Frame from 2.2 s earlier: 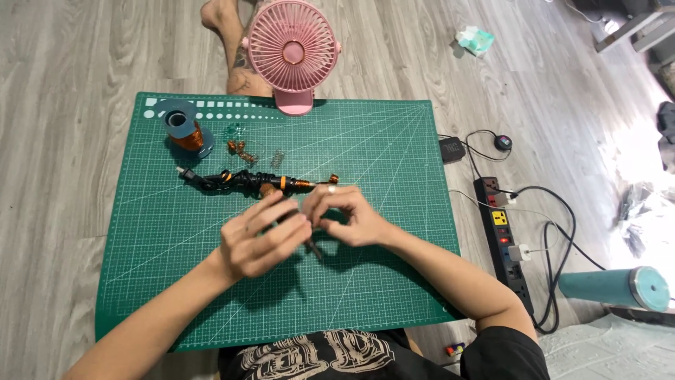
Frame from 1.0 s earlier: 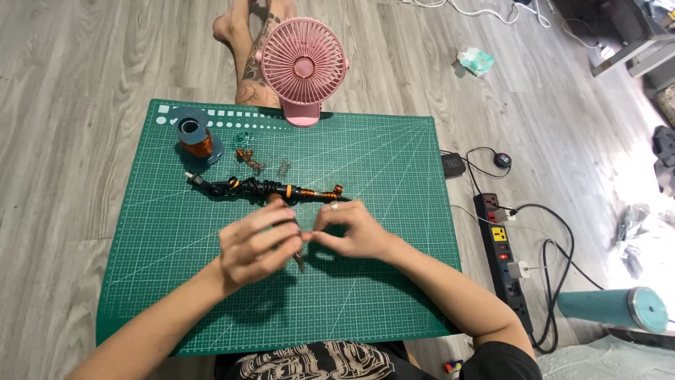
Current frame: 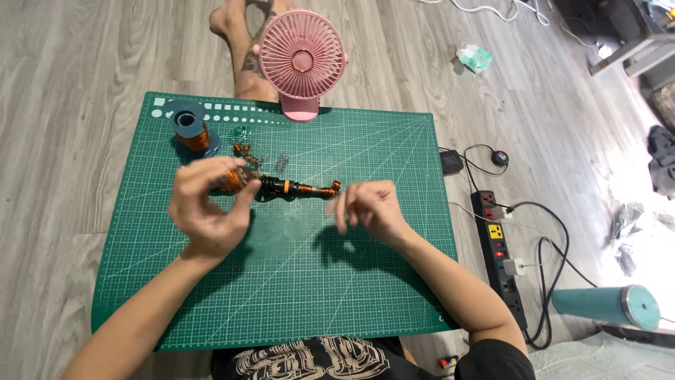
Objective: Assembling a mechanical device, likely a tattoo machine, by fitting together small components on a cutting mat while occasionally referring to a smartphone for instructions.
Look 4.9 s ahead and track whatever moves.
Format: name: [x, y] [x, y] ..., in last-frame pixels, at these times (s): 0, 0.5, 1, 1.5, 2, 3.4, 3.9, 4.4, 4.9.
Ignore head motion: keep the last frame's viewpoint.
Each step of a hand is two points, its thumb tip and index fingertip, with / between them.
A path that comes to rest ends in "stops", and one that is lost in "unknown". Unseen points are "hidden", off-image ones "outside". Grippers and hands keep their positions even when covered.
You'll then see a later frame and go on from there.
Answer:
brown pen-shaped tool wrapped with copper wire: [234, 180] [215, 160] [225, 158] [187, 139] [151, 135] [135, 126] [230, 163] [296, 218] [300, 223]
left hand: [258, 176]/[226, 166] [208, 146]/[183, 138] [238, 148]/[211, 133] [170, 120]/[149, 118] [173, 125]/[138, 107] [155, 112]/[123, 97] [248, 161]/[237, 142] [312, 219]/[310, 198] [314, 221]/[316, 203]
right hand: [356, 183]/[358, 214] [366, 187]/[374, 204] [382, 158]/[385, 174] [359, 202]/[366, 210] [392, 159]/[391, 168] [412, 143]/[414, 163] [382, 139]/[404, 119] [325, 217]/[321, 204] [331, 210]/[323, 214]

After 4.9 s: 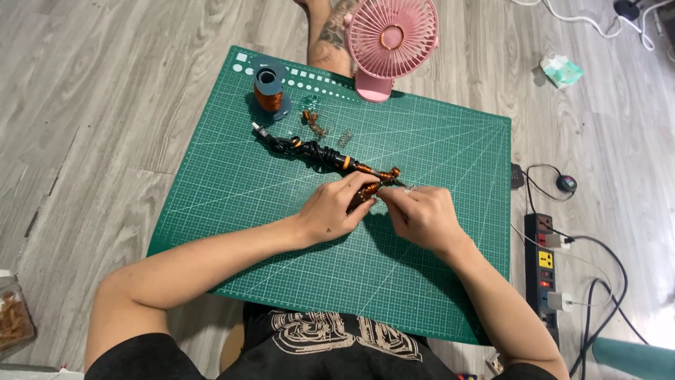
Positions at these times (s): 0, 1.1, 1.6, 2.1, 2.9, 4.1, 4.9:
brown pen-shaped tool wrapped with copper wire: [359, 197] [348, 183] [350, 180] [357, 197] [362, 212] [371, 218] [358, 192]
left hand: [372, 197]/[378, 180] [363, 183]/[372, 173] [368, 182]/[368, 171] [374, 198]/[380, 184] [376, 218]/[380, 202] [379, 225]/[383, 223] [375, 195]/[376, 180]
right hand: [392, 190]/[383, 192] [388, 198]/[381, 198] [405, 184]/[398, 182] [408, 179]/[404, 177] [397, 189]/[394, 189] [397, 199]/[393, 204] [390, 206]/[387, 200]

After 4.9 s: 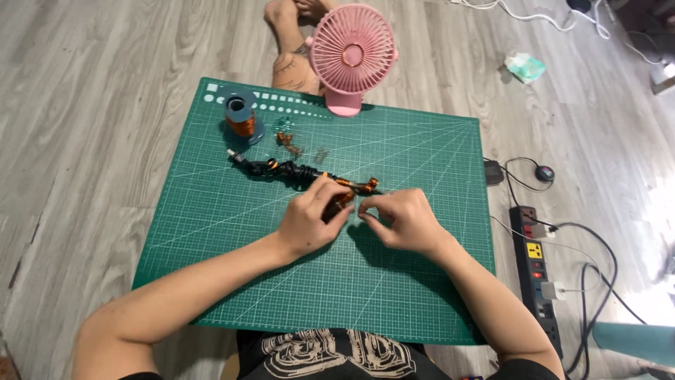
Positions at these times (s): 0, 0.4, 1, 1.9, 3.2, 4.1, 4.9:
brown pen-shaped tool wrapped with copper wire: [334, 207] [343, 225] [346, 224] [344, 217] [349, 223] [357, 224] [340, 217]
left hand: [351, 208]/[350, 193] [353, 223]/[357, 212] [356, 228]/[370, 221] [353, 216]/[357, 205] [354, 226]/[367, 215] [356, 226]/[372, 213] [351, 214]/[356, 200]
right hand: [367, 217]/[363, 212] [365, 211]/[364, 212] [367, 219]/[367, 215] [366, 210]/[362, 212] [369, 194]/[368, 193] [372, 197]/[372, 197] [369, 203]/[364, 205]

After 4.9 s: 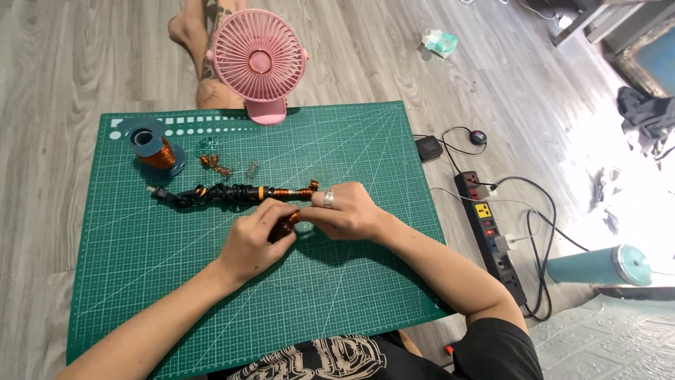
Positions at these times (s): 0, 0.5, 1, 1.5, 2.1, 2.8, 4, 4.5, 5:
brown pen-shaped tool wrapped with copper wire: [282, 228] [290, 238] [273, 220] [292, 233] [272, 221] [291, 237] [291, 241] [273, 223] [274, 215]
left hand: [293, 222]/[293, 208] [297, 238]/[298, 225] [283, 218]/[283, 201] [296, 235]/[298, 223] [287, 220]/[283, 206] [300, 237]/[297, 225] [301, 242]/[296, 233] [289, 218]/[285, 204] [288, 211]/[278, 198]
right hand: [303, 209]/[299, 212] [301, 206]/[301, 203] [298, 215]/[296, 213] [302, 210]/[301, 214] [296, 222]/[296, 222] [301, 209]/[302, 211] [301, 224]/[304, 220] [300, 216]/[298, 214] [302, 213]/[294, 214]

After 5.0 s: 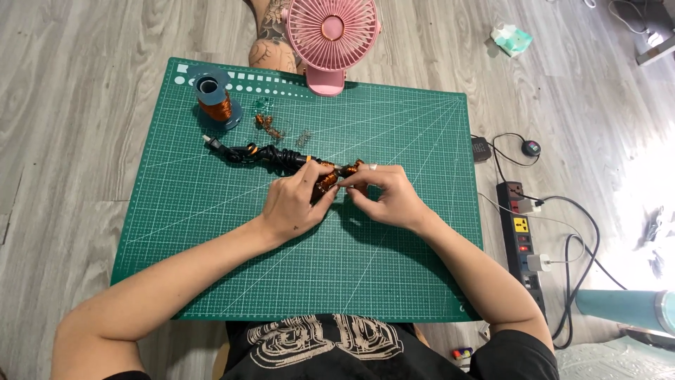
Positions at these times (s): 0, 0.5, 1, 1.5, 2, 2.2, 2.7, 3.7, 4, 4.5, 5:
brown pen-shaped tool wrapped with copper wire: [322, 187] [323, 187] [327, 207] [326, 219] [326, 208] [331, 205] [338, 195] [320, 191] [305, 172] [281, 154] [281, 150]
left hand: [337, 185]/[329, 171] [337, 188]/[331, 172] [341, 200]/[335, 196] [340, 225]/[337, 212] [329, 218]/[342, 199] [338, 210]/[347, 193] [342, 199]/[353, 184] [336, 187]/[337, 179] [326, 172]/[304, 154] [303, 151]/[275, 129] [288, 140]/[274, 121]
right hand: [351, 189]/[343, 189] [349, 191]/[343, 193] [348, 193]/[344, 194] [345, 206]/[350, 208] [347, 194]/[350, 189] [353, 189]/[356, 181] [352, 187]/[353, 182] [337, 221]/[334, 223] [332, 213]/[327, 206] [335, 222]/[327, 217] [360, 197]/[352, 187]

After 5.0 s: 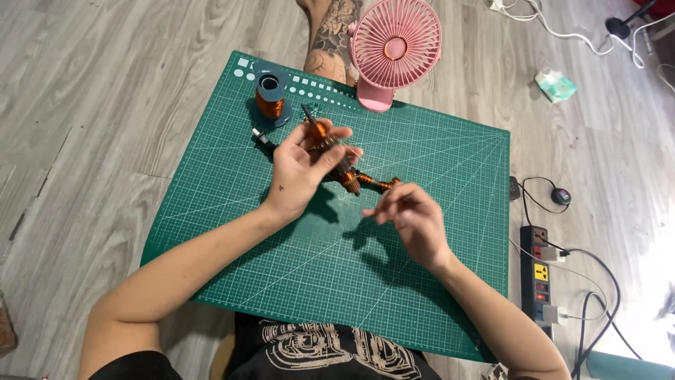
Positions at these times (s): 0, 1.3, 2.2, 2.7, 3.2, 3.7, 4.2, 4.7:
brown pen-shaped tool wrapped with copper wire: [334, 155] [321, 146] [310, 136] [284, 116] [301, 127] [296, 112] [297, 122] [314, 139]
left hand: [344, 148]/[332, 127] [323, 127]/[319, 117] [337, 138]/[328, 120] [283, 101]/[272, 88] [319, 121]/[308, 97] [310, 108]/[298, 88] [311, 115]/[310, 98] [331, 142]/[330, 118]
right hand: [400, 213]/[392, 202] [391, 200]/[404, 196] [410, 190]/[420, 199] [402, 218]/[419, 212] [473, 181]/[478, 197] [454, 188]/[467, 200] [491, 181]/[499, 195] [483, 171]/[497, 179]

